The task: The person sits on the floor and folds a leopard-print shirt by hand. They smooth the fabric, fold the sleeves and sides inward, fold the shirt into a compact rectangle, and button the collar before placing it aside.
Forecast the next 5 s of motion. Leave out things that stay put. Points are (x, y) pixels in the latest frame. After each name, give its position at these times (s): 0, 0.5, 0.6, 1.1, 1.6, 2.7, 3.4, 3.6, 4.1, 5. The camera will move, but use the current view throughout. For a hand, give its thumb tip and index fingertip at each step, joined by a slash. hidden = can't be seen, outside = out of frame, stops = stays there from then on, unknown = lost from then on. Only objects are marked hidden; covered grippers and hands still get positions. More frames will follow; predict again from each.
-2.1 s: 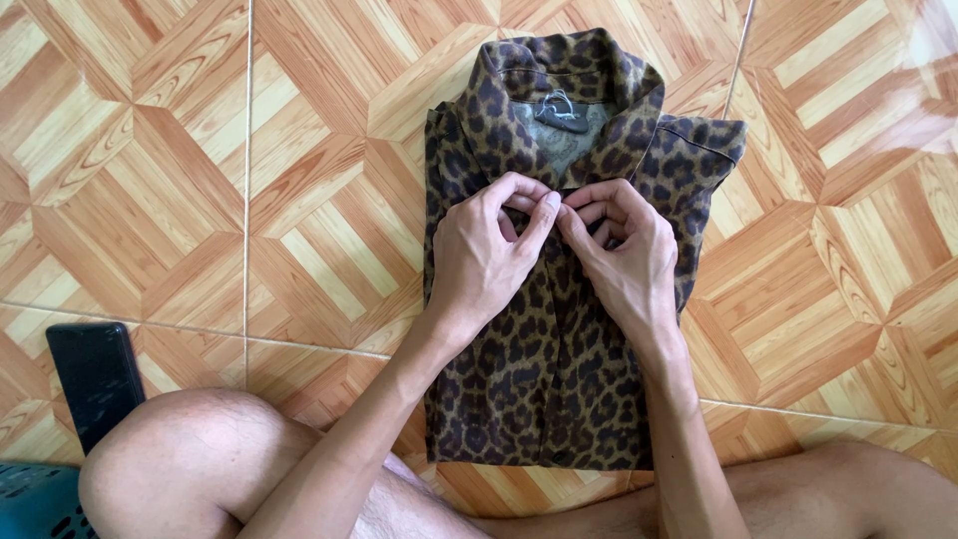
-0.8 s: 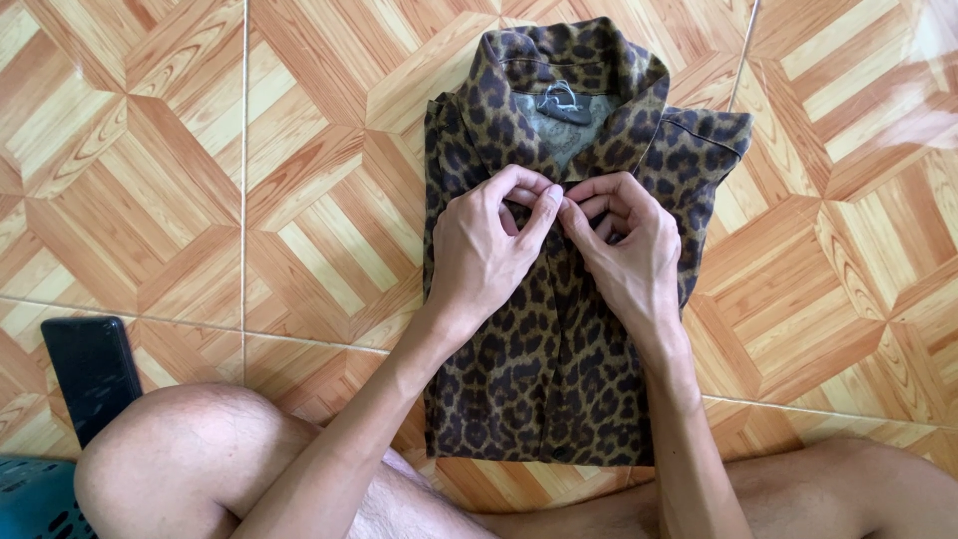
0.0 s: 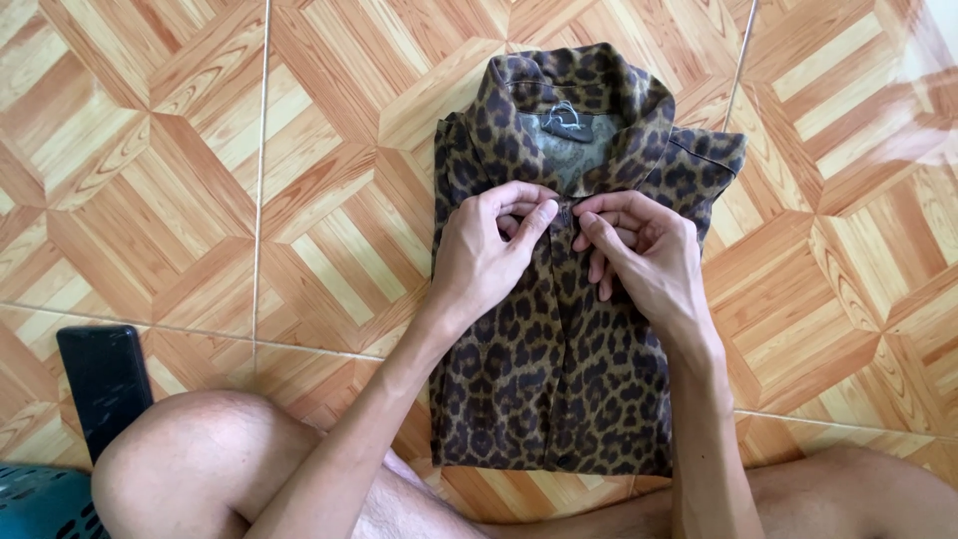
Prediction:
leopard-print shirt: (566, 279) (563, 303) (566, 309) (559, 305) (563, 310) (557, 314) (564, 308) (571, 319) (558, 302) (568, 313)
left hand: (550, 206)/(554, 202) (548, 241)/(582, 207) (543, 237)/(569, 206) (550, 230)/(574, 214) (558, 233)/(564, 224) (557, 220)/(556, 212) (562, 215)/(561, 203) (544, 247)/(538, 237) (557, 347)/(528, 334) (564, 371)/(559, 358)
right hand: (585, 219)/(578, 211) (576, 235)/(590, 217) (570, 243)/(589, 222) (572, 225)/(587, 211) (581, 229)/(591, 216) (573, 236)/(580, 221) (578, 230)/(577, 230) (594, 257)/(585, 254) (562, 363)/(580, 346) (584, 368)/(579, 364)

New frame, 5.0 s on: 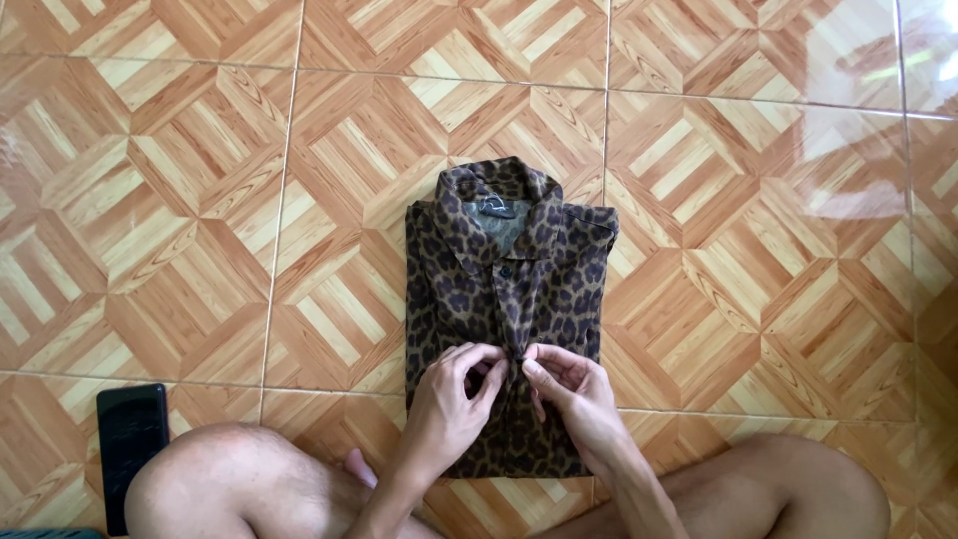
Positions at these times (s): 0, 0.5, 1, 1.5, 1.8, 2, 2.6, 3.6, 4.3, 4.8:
right hand: (522, 366)/(520, 366) (515, 374)/(512, 366) (514, 364)/(515, 368) (510, 373)/(515, 364) (514, 371)/(515, 367) (518, 366)/(516, 364) (516, 360)/(519, 360) (518, 381)/(537, 365) (530, 359)/(533, 372) (530, 374)/(543, 356)

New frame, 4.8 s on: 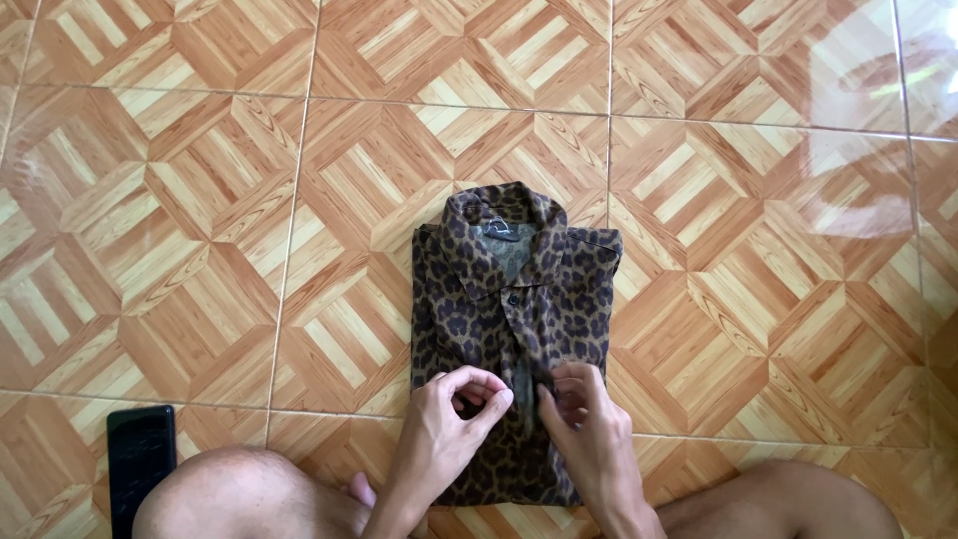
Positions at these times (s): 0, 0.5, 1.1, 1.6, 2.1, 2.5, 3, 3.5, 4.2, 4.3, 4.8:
left hand: (510, 396)/(505, 397) (512, 394)/(507, 398) (523, 401)/(521, 399) (525, 401)/(523, 403) (519, 400)/(517, 396) (520, 394)/(516, 397) (514, 392)/(510, 396) (510, 388)/(503, 384) (435, 366)/(434, 377) (421, 361)/(421, 371) (412, 363)/(414, 377)
right hand: (536, 401)/(549, 382) (527, 399)/(540, 392) (535, 407)/(531, 389) (531, 403)/(527, 403) (533, 406)/(526, 398) (525, 405)/(527, 400) (515, 401)/(522, 404) (518, 399)/(517, 400) (605, 408)/(603, 425) (617, 396)/(617, 418) (581, 447)/(601, 472)

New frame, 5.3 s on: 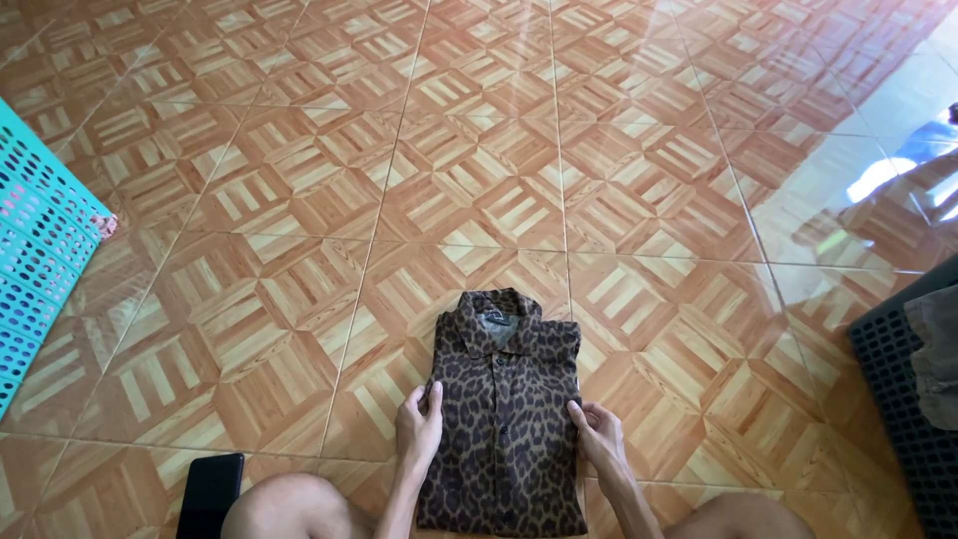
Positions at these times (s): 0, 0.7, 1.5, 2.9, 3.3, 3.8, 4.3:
leopard-print shirt: (503, 415) (500, 408) (503, 407) (507, 414) (440, 403) (419, 365) (259, 297)
left hand: (438, 383)/(436, 413) (440, 315)/(431, 324) (447, 403)/(431, 411) (448, 402)/(440, 432) (406, 391)/(380, 371) (447, 364)/(415, 336) (281, 294)/(252, 280)
right hand: (569, 403)/(566, 420) (567, 324)/(566, 343) (568, 411)/(566, 428) (590, 450)/(592, 478) (582, 448)/(580, 470) (520, 449)/(546, 420) (527, 444)/(547, 419)

